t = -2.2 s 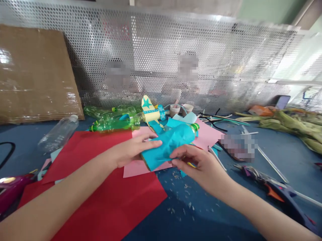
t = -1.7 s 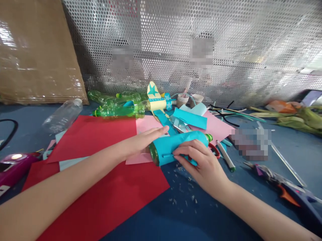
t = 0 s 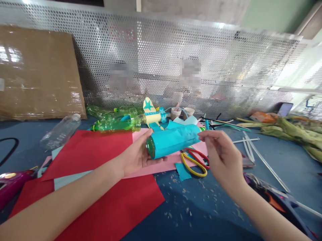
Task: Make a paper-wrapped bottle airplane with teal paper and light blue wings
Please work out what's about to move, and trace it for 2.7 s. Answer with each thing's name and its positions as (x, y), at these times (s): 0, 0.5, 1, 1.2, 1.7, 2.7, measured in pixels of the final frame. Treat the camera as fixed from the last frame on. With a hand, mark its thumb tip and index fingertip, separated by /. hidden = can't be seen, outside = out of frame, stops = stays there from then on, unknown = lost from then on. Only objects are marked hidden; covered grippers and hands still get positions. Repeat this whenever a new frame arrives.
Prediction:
green bottle wrapped in teal paper: (174, 141) (180, 149) (177, 153) (177, 153) (176, 155) (178, 151)
short thin teal strip: (194, 136) (191, 136) (187, 136) (188, 135) (185, 139) hidden
left hand: (153, 127)/(162, 137) (155, 131)/(170, 148) (169, 155)/(167, 132) (169, 161)/(171, 144) (168, 164)/(170, 150) (162, 151)/(163, 135)
right hand: (207, 138)/(201, 135) (173, 166)/(177, 140) (175, 163)/(178, 148) (176, 161)/(178, 146) (177, 164)/(176, 151) (221, 134)/(214, 132)

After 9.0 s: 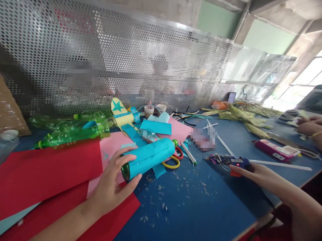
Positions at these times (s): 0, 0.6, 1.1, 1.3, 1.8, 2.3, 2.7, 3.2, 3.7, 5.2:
green bottle wrapped in teal paper: (149, 157) (148, 158) (147, 156) (146, 157) (134, 142) (136, 152) (139, 153) (139, 152) (131, 145) (137, 147)
dark blue hot glue gun: (236, 165) (234, 172) stops
left hand: (135, 172)/(137, 159) (137, 175)/(137, 162) (138, 175)/(141, 165) (136, 172)/(138, 161) (124, 158)/(118, 146) (128, 165)/(127, 154) (130, 167)/(129, 158) (126, 165)/(124, 157) (110, 150)/(107, 124) (116, 155)/(114, 145)
right hand: (230, 162)/(238, 179) (181, 162)/(172, 155) (161, 163)/(148, 162) (168, 147)/(157, 141) (167, 145)/(165, 139) (147, 147)/(140, 140) (145, 163)/(135, 152) (163, 141)/(159, 128) (153, 149)/(157, 130) (155, 153)/(150, 139)

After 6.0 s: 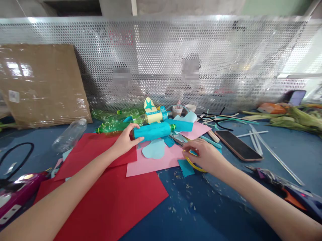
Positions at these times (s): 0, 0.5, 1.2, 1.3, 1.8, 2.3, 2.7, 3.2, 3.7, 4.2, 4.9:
red and yellow handled scissors: (190, 153) (188, 152) (193, 150) (193, 151) (202, 143) (202, 143) (196, 143) (191, 143) stops
light blue rounded paper wing: (153, 149) (153, 149) (158, 148) (158, 147) (155, 147) (157, 151) (161, 153) stops
left hand: (142, 137)/(139, 129) (148, 140)/(148, 137) (152, 150)/(153, 144) (151, 150)/(153, 143) (149, 152)/(153, 143) (154, 149)/(156, 146) (156, 150)/(157, 148) stops
right hand: (184, 151)/(182, 151) (184, 166)/(180, 161) (193, 158)/(197, 153) (195, 158)/(198, 154) (202, 145)/(203, 150) (205, 146)/(208, 146) (205, 145)/(206, 141) (205, 150)/(205, 145) (206, 149)/(206, 144) (240, 143)/(241, 139) unknown

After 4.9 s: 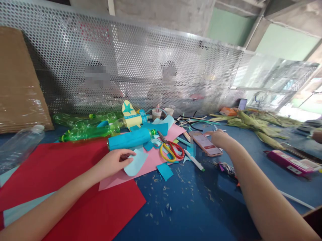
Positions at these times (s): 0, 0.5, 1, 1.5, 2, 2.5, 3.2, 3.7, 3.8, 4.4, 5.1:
light blue rounded paper wing: (135, 163) (135, 163) (135, 162) (136, 163) (143, 163) (148, 175) (144, 178) (142, 174) (143, 172) (142, 174) (143, 171)
short thin teal strip: hidden hidden hidden hidden (172, 143) (152, 153) (150, 159) (150, 158) (152, 155) (148, 159) hidden
left hand: (133, 159)/(136, 157) (134, 159)/(136, 157) (133, 160)/(136, 157) (135, 160)/(137, 151) (145, 162)/(145, 158) (150, 166)/(152, 165) (149, 162)/(149, 170) (147, 160)/(147, 156) (147, 160)/(145, 156) (148, 159)/(145, 156) (148, 159)/(146, 159)

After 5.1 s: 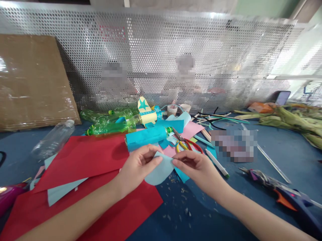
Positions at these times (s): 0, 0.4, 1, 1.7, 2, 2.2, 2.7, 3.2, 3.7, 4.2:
light blue rounded paper wing: (160, 169) (163, 168) (164, 168) (166, 171) (166, 172) (166, 175) (166, 168) (167, 162) (166, 163) (170, 149)
left hand: (166, 158)/(163, 157) (164, 156)/(162, 157) (164, 159)/(165, 159) (166, 160)/(166, 157) (164, 162)/(168, 163) (166, 162)/(168, 164) (165, 162)/(167, 163) (165, 161)/(165, 164) (162, 160)/(159, 163) (135, 147)/(134, 130)
right hand: (172, 162)/(172, 164) (174, 164)/(176, 159) (179, 160)/(180, 163) (175, 160)/(181, 160) (176, 158)/(181, 158) (176, 157)/(181, 156) (178, 163)/(175, 165) (178, 160)/(174, 162) (177, 158)/(175, 162) (182, 146)/(182, 147)

